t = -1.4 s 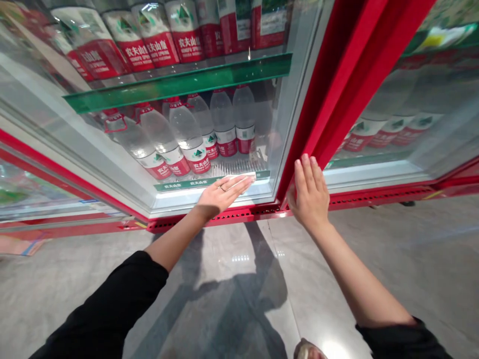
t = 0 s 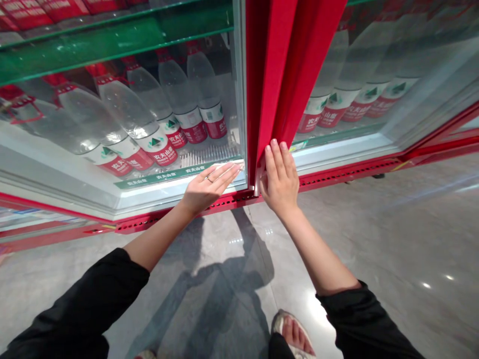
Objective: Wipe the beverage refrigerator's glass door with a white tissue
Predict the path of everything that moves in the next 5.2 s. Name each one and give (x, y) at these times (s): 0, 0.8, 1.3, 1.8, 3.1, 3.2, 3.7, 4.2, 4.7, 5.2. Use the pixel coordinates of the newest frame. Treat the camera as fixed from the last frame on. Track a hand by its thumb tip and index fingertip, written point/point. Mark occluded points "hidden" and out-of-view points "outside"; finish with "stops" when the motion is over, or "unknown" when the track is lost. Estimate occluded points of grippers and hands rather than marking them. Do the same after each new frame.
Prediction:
white tissue: (234, 166) (240, 161) (223, 166) (210, 168) (178, 190) (176, 180) (171, 173) (161, 176) (154, 181) (153, 178)
left hand: (221, 182)/(242, 169) (228, 179)/(245, 166) (210, 185)/(228, 172) (200, 187)/(215, 172) (173, 199)/(187, 190) (169, 195)/(181, 184) (164, 189)/(175, 176) (154, 193)/(165, 179) (148, 197)/(159, 184) (141, 193)/(157, 183)
right hand: (265, 174)/(264, 145) (257, 178)/(247, 151) (245, 187)/(230, 166) (235, 193)/(217, 172) (225, 195)/(207, 177) (228, 195)/(211, 177) (228, 197)/(209, 178) (222, 199)/(201, 179) (221, 204)/(198, 186) (211, 210)/(185, 196)

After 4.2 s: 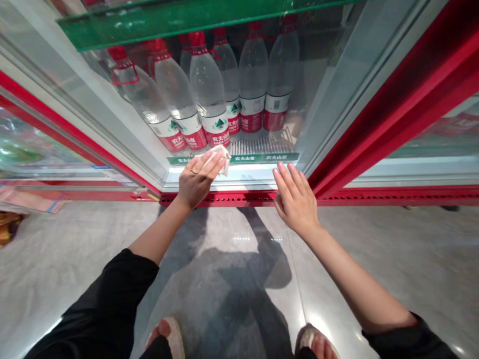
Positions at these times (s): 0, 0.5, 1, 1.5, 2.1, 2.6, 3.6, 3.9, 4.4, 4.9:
white tissue: (221, 158) (213, 162) (211, 159) (196, 158) (162, 149) (135, 150) (111, 158) (121, 167) (127, 167) (132, 171)
left hand: (210, 173)/(225, 161) (203, 176)/(218, 165) (198, 171)/(214, 164) (189, 169)/(202, 161) (155, 164)/(169, 150) (137, 167)/(143, 148) (128, 171)/(97, 159) (140, 182)/(106, 167) (102, 180)/(113, 167) (98, 181)/(108, 173)
right hand: (280, 194)/(270, 168) (277, 199)/(269, 175) (266, 202)/(256, 182) (253, 194)/(239, 173) (202, 168)/(169, 137) (186, 181)/(151, 153) (121, 177)/(106, 168) (126, 170)/(122, 172) (133, 175)/(128, 174) (136, 182)/(133, 180)

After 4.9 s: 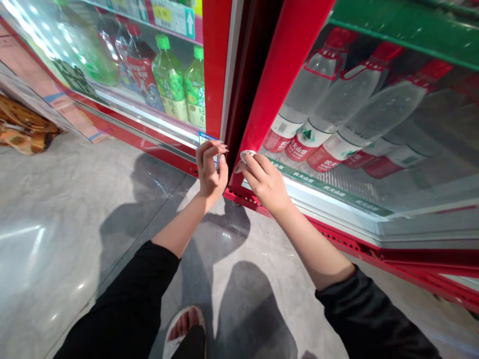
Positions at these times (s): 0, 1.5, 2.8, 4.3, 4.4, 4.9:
white tissue: (246, 158) (258, 182) (266, 177) (301, 180) (292, 176) (313, 182)
left hand: (219, 156)/(225, 150) (241, 169)/(248, 161) (252, 170)/(265, 166) (260, 174)/(273, 177) (259, 173)/(272, 175) (275, 185)/(278, 183)
right hand: (248, 173)/(238, 167) (262, 188)/(252, 186) (268, 189)/(259, 183) (303, 192)/(295, 186) (294, 187)/(284, 181) (314, 195)/(304, 188)

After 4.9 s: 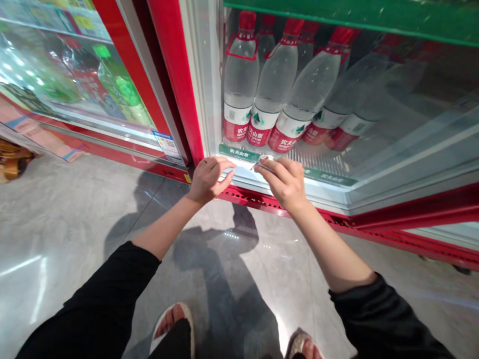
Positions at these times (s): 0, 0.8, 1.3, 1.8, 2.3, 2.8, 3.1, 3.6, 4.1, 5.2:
white tissue: (262, 162) (275, 180) (271, 178) (278, 179) (297, 182) (319, 182) (312, 190) (319, 187) (316, 196) (341, 198)
left hand: (230, 170)/(233, 168) (241, 178)/(256, 174) (246, 180)/(261, 171) (263, 181)/(286, 170) (270, 189)/(303, 178) (279, 191)/(309, 179) (283, 191)/(315, 180) (277, 190)/(311, 178) (276, 190)/(306, 177) (296, 197)/(334, 187)
right hand: (264, 173)/(256, 168) (281, 186)/(267, 185) (273, 186)/(263, 183) (278, 188)/(269, 184) (299, 192)/(286, 187) (321, 193)/(307, 185) (316, 196)/(304, 191) (321, 192)/(310, 185) (330, 200)/(317, 193) (344, 201)/(334, 198)

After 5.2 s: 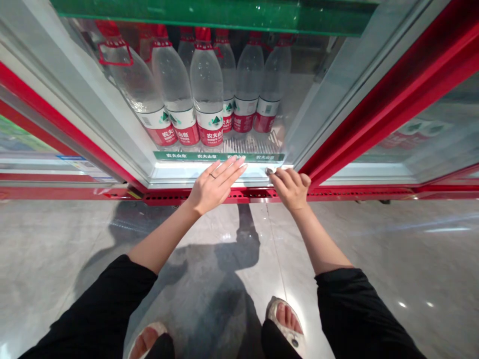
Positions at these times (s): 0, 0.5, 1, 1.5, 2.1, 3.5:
white tissue: (270, 173) (286, 173) (291, 172) (294, 163) (301, 160) (264, 185)
left hand: (227, 183)/(245, 165) (232, 186)/(251, 172) (230, 188)/(247, 173) (229, 189)/(245, 174) (227, 191)/(243, 175) (245, 199)/(263, 193)
right hand: (271, 175)/(267, 175) (282, 175)/(277, 175) (290, 171)/(285, 176) (293, 172)/(287, 165) (301, 168)/(294, 161) (267, 192)/(266, 178)

